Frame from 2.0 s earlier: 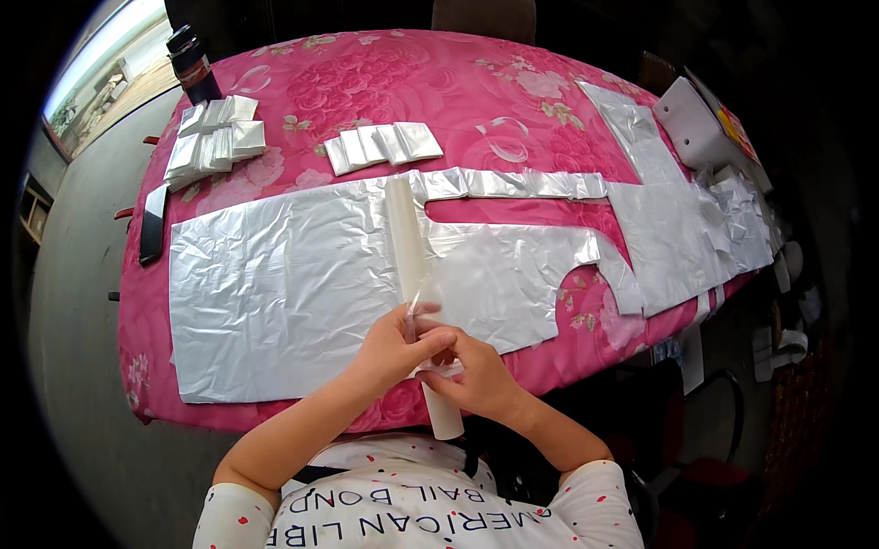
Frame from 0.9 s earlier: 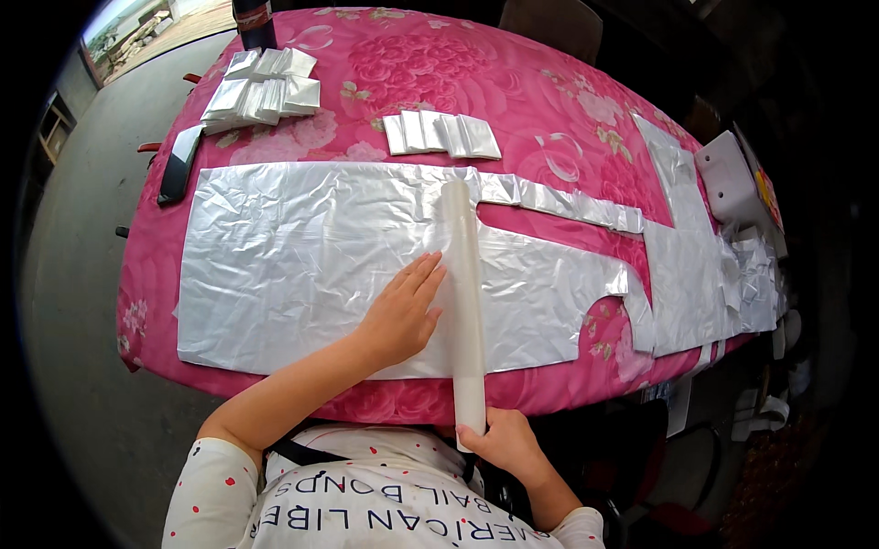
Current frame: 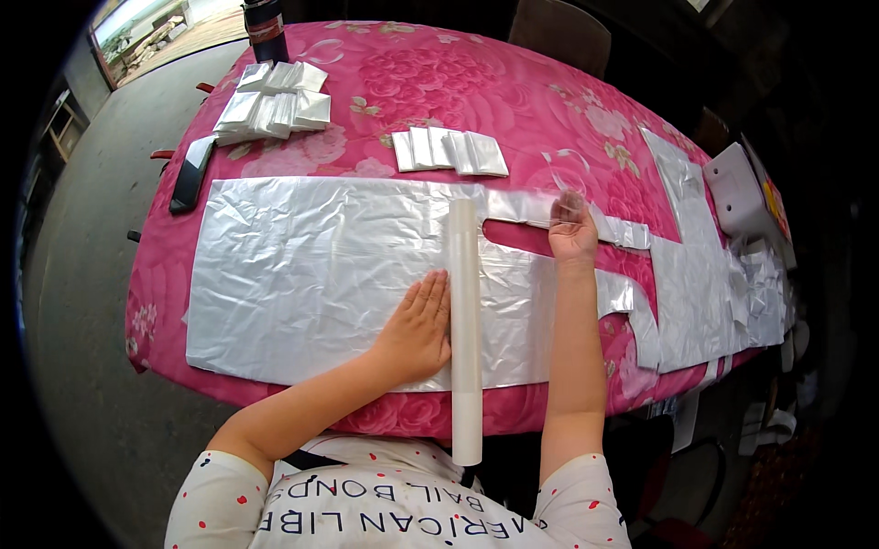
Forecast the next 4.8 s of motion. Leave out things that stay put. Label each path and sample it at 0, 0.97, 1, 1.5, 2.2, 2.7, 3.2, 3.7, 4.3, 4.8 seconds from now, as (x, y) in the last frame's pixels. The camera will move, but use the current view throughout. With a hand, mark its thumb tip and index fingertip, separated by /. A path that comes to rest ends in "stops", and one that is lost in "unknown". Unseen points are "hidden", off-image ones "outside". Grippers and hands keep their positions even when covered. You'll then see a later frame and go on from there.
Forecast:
white plastic rolling tube: (466, 327) (466, 327) (466, 327) (442, 324) (246, 309) (232, 305) (262, 307) (295, 346) (324, 394) (325, 412)
translucent white plastic apron: (371, 281) (319, 280) (319, 280) (320, 292) (230, 281) (222, 273) (249, 277) (299, 289) (335, 341) (391, 318)
left hand: (446, 333)/(446, 286) (460, 334)/(458, 285) (462, 337)/(458, 285) (363, 296)/(361, 243) (203, 398)/(196, 371) (233, 419)/(242, 387) (239, 446)/(292, 421) (280, 392)/(301, 393) (302, 451)/(309, 435) (301, 464)/(307, 445)
right hand: (585, 205)/(577, 195) (327, 318)/(314, 268) (361, 321)/(347, 276) (421, 382)/(409, 333) (230, 331)/(215, 298) (206, 290)/(227, 253) (225, 304)/(246, 265) (271, 328)/(295, 303) (388, 256)/(389, 264) (456, 240)/(459, 246)

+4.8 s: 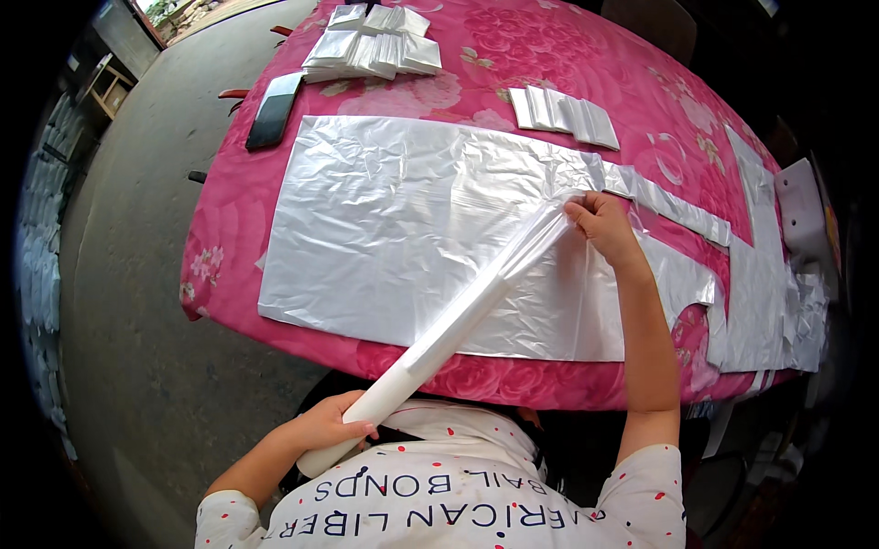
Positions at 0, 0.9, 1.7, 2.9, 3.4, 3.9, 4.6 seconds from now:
white plastic rolling tube: (408, 373) (490, 288) (583, 243) (506, 183) stops
translucent white plastic apron: (494, 279) (504, 256) (495, 284) (495, 306) (500, 317) (504, 267) (507, 266)
left hand: (377, 430)/(382, 408) (475, 403)/(501, 345) (473, 415)/(505, 362) (456, 399)/(489, 388) (464, 368)/(489, 327) (492, 345)/(497, 283) (480, 321)/(500, 276)
right hand: (566, 206)/(566, 213) (533, 181)/(534, 188) (599, 279)/(604, 240) (515, 347)/(484, 323) (517, 350)/(504, 330) (510, 293)/(515, 308) (531, 291)/(515, 265)

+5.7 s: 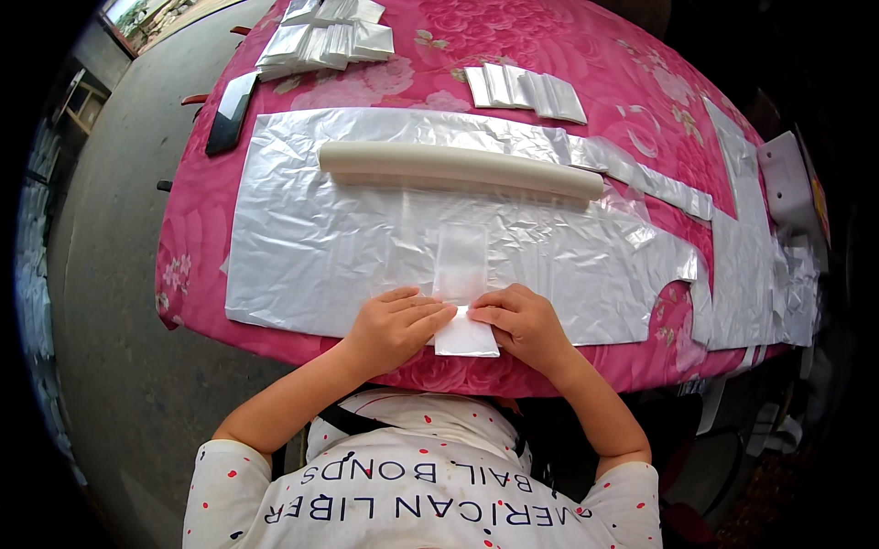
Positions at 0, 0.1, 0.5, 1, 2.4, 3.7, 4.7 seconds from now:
white plastic rolling tube: (463, 166) (463, 166) (463, 166) (463, 166) (463, 166) (463, 166) (507, 267)
translucent white plastic apron: (463, 292) (466, 298) (467, 277) (464, 265) (462, 265) (573, 97) (564, 98)
left hand: (437, 323)/(453, 309) (436, 332)/(455, 317) (440, 324)/(448, 290) (446, 281)/(423, 229) (475, 314)/(439, 231) (381, 373)/(381, 340) (485, 337)/(493, 272)
right hand: (482, 327)/(475, 315) (486, 332)/(478, 317) (492, 312)/(488, 301) (480, 270)/(492, 292) (478, 290)/(488, 272) (585, 92)/(583, 88) (525, 344)/(530, 297)

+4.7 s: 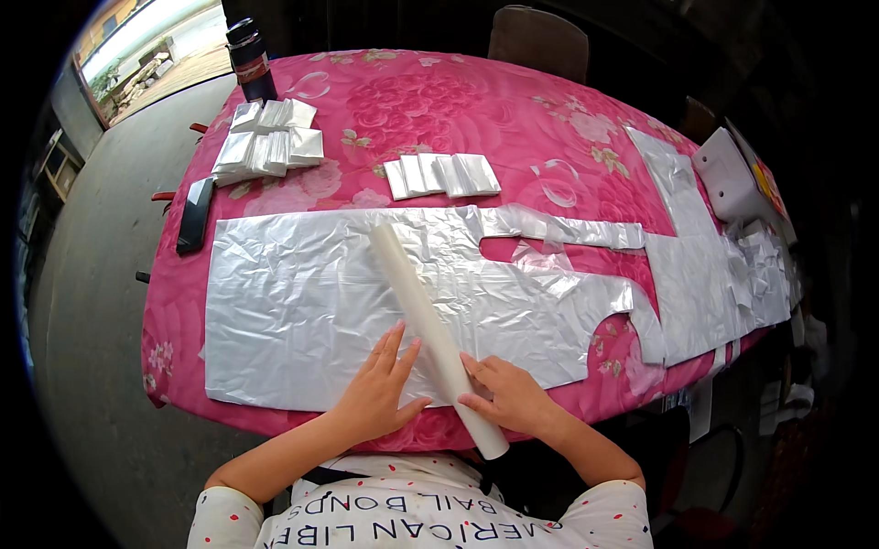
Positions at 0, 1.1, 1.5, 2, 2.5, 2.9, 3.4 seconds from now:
white plastic rolling tube: (435, 338) (465, 339) (469, 338) stops
translucent white plastic apron: (385, 305) (385, 305) (385, 305) (404, 306) (401, 307) stops
left hand: (426, 400)/(422, 344) (488, 376)/(478, 314) (485, 379)/(480, 317) (488, 378)/(481, 318) (484, 363)/(472, 317) (402, 370)/(402, 364) (458, 372)/(453, 375)
right hand: (466, 402)/(464, 360) (484, 362)/(487, 319) (620, 317)/(627, 294) (647, 313)/(650, 310) (484, 397)/(487, 348) (439, 446)/(436, 409) (469, 432)/(499, 404)

